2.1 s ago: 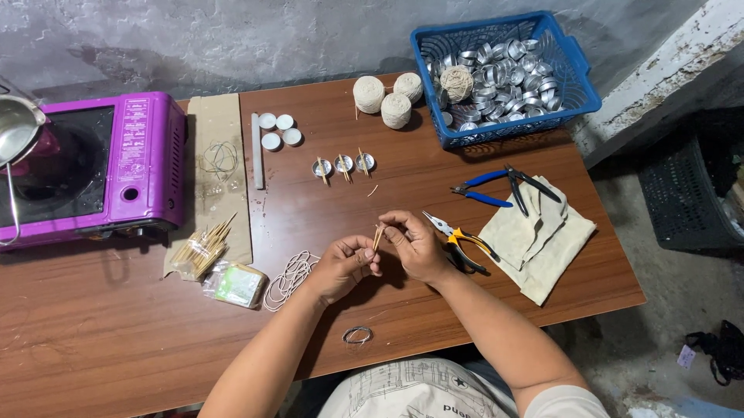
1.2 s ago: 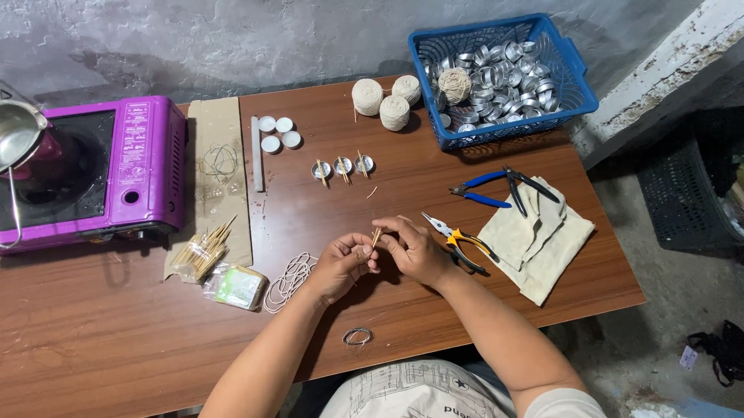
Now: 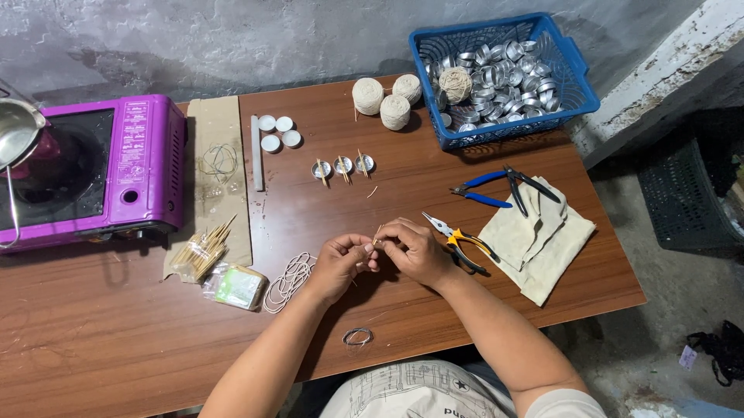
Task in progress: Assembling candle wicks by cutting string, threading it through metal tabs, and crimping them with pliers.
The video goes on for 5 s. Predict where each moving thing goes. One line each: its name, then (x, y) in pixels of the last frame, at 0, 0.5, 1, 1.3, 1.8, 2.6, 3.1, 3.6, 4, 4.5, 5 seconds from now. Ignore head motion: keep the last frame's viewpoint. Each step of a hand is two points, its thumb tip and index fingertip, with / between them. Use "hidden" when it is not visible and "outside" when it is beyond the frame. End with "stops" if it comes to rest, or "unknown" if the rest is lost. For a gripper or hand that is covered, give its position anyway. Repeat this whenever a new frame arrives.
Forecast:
small coil of thin wire: (357, 337) (357, 337) (357, 337) (357, 337) (357, 337) (357, 337) (366, 322) (414, 271) (389, 279) (385, 294) (379, 300)
left hand: (374, 246)/(374, 242) (376, 250)/(379, 249) (375, 248)/(378, 247) (378, 255)/(381, 256) (383, 252)/(384, 247) (373, 247)/(375, 246) (377, 251)/(379, 250) (377, 254)/(379, 251) (378, 260)/(379, 254) stops
right hand: (381, 238)/(375, 237) (378, 243)/(373, 245) (386, 230)/(372, 225) (380, 239)/(371, 242) (381, 234)/(374, 238) (402, 323)/(392, 295) (399, 287)/(390, 285) (396, 239)/(396, 231) (395, 240)/(393, 239) stops

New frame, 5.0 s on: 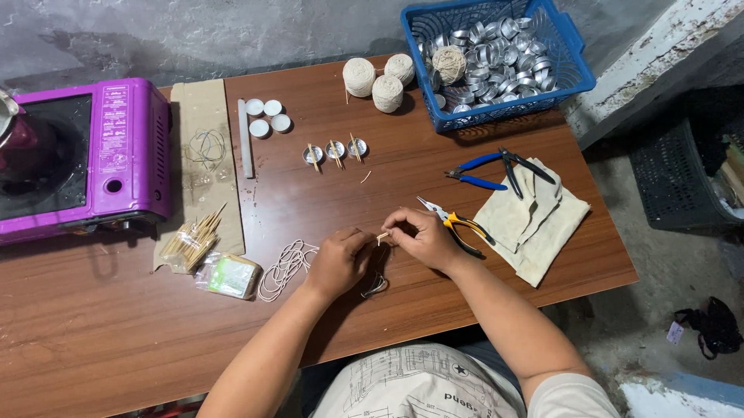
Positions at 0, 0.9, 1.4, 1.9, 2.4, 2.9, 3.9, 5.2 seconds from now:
small coil of thin wire: (375, 286) (376, 285) (373, 284) (380, 280) (387, 277) stops
black-handled scissors: (452, 237) (452, 237) (452, 237) (452, 237) (452, 237) (452, 237) (454, 239) (430, 267)
right hand: (388, 228)/(385, 226) (384, 240)/(375, 227) (386, 236)/(374, 230) (385, 237)/(379, 237) (386, 235)/(387, 242) (439, 236)/(437, 215) (454, 262)/(455, 250) (430, 289)/(415, 289)

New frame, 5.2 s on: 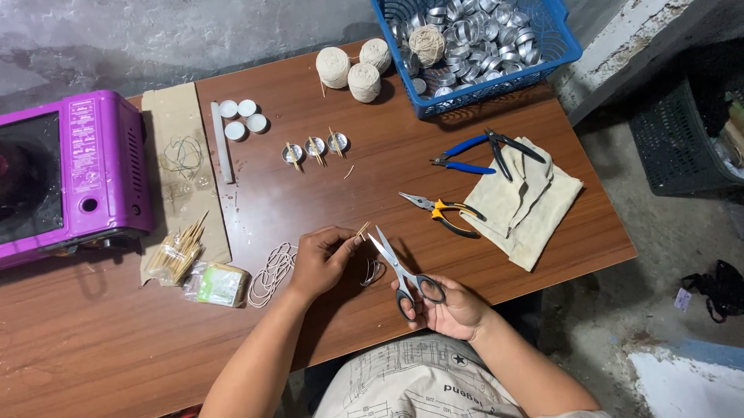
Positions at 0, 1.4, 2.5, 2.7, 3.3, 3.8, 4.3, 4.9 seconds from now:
black-handled scissors: (401, 272) (394, 269) (392, 272) (392, 272) (424, 256) (429, 240) (419, 237) (445, 244)
right hand: (420, 282)/(404, 283) (404, 277)/(400, 285) (394, 281)/(395, 285) (393, 282)/(393, 284) (435, 278)/(433, 260) (447, 259)/(442, 244) (423, 248)/(417, 234) (367, 238)/(364, 233)

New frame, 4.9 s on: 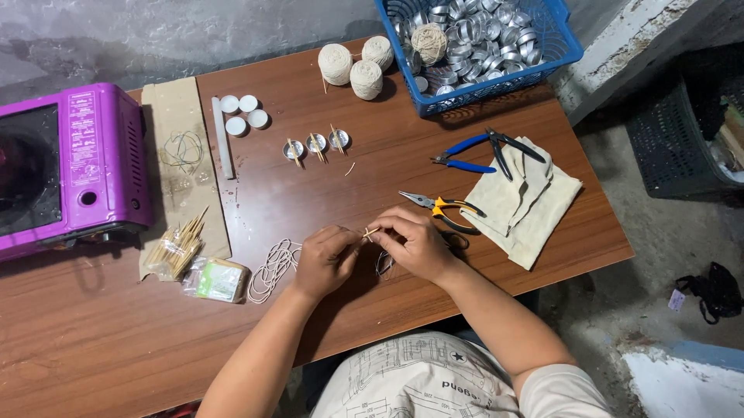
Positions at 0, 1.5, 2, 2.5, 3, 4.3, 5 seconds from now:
pair of wooden toothpicks: (369, 233) (373, 237) (373, 236) (374, 236) (375, 235) (379, 240) (377, 247)
left hand: (359, 241)/(364, 241) (364, 246)/(368, 243) (363, 244)/(367, 242) (372, 244)/(373, 244) (375, 244)/(372, 248) (376, 249)/(375, 248) (371, 247)/(375, 257)
right hand: (371, 233)/(368, 228) (379, 234)/(379, 239) (377, 234)/(376, 236) (380, 232)/(380, 236) (381, 233)/(379, 236) (386, 237)/(385, 238) (384, 240)/(384, 244)

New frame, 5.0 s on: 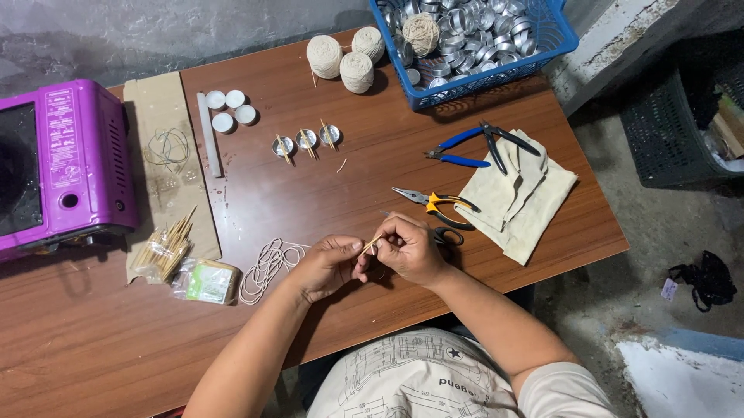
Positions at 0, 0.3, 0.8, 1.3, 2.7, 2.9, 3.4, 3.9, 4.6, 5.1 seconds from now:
pair of wooden toothpicks: (370, 245) (373, 243) (372, 246) (372, 251) (355, 234) (349, 231) (346, 231) (350, 241) stops
yellow and black needle-nose pliers: (431, 202) (431, 202) (431, 202) (431, 202) (431, 202) (431, 202) (437, 197) (406, 253) stops
left hand: (364, 244)/(368, 254) (368, 248)/(372, 254) (366, 248)/(367, 257) (364, 251)/(366, 257) (348, 234)/(354, 245) (345, 233)/(351, 245) (343, 231)/(349, 242) (347, 239)/(352, 251) stops
right hand: (377, 238)/(377, 242) (375, 239)/(376, 243) (377, 241)/(376, 245) (375, 247)/(379, 251) (391, 230)/(383, 223) (414, 218)/(413, 201) (440, 210)/(442, 181) (422, 246)/(424, 265) stops

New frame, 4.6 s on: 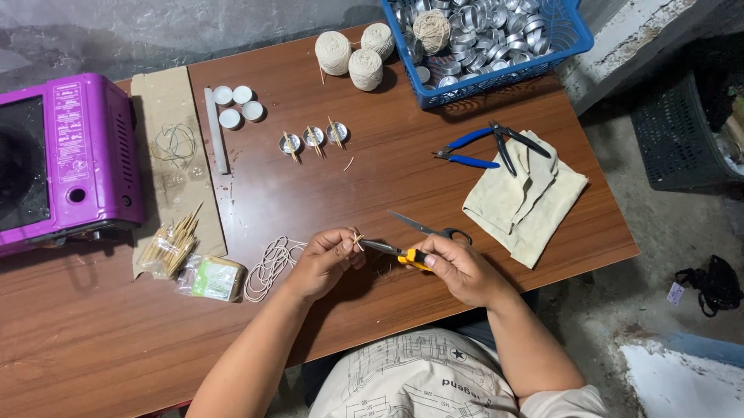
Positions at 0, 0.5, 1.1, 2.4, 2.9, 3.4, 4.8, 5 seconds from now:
pair of wooden toothpicks: (356, 240) (357, 240) (358, 240) (369, 248) (368, 236) (362, 235) (352, 223) (354, 226)
yellow and black needle-nose pliers: (412, 258) (411, 259) (413, 261) (421, 267) (420, 261) (407, 265) (409, 242) (410, 241)
left hand: (353, 241)/(358, 252) (353, 240)/(358, 250) (355, 240)/(359, 250) (367, 252)/(372, 254) (362, 245)/(371, 234) (357, 238)/(368, 232) (344, 231)/(352, 221) (349, 233)/(356, 221)
right hand: (425, 248)/(429, 267) (426, 249)/(427, 267) (423, 254)/(417, 273) (433, 258)/(435, 275) (433, 255)/(426, 274) (421, 256)/(413, 269) (413, 256)/(418, 254) (413, 257)/(418, 253)

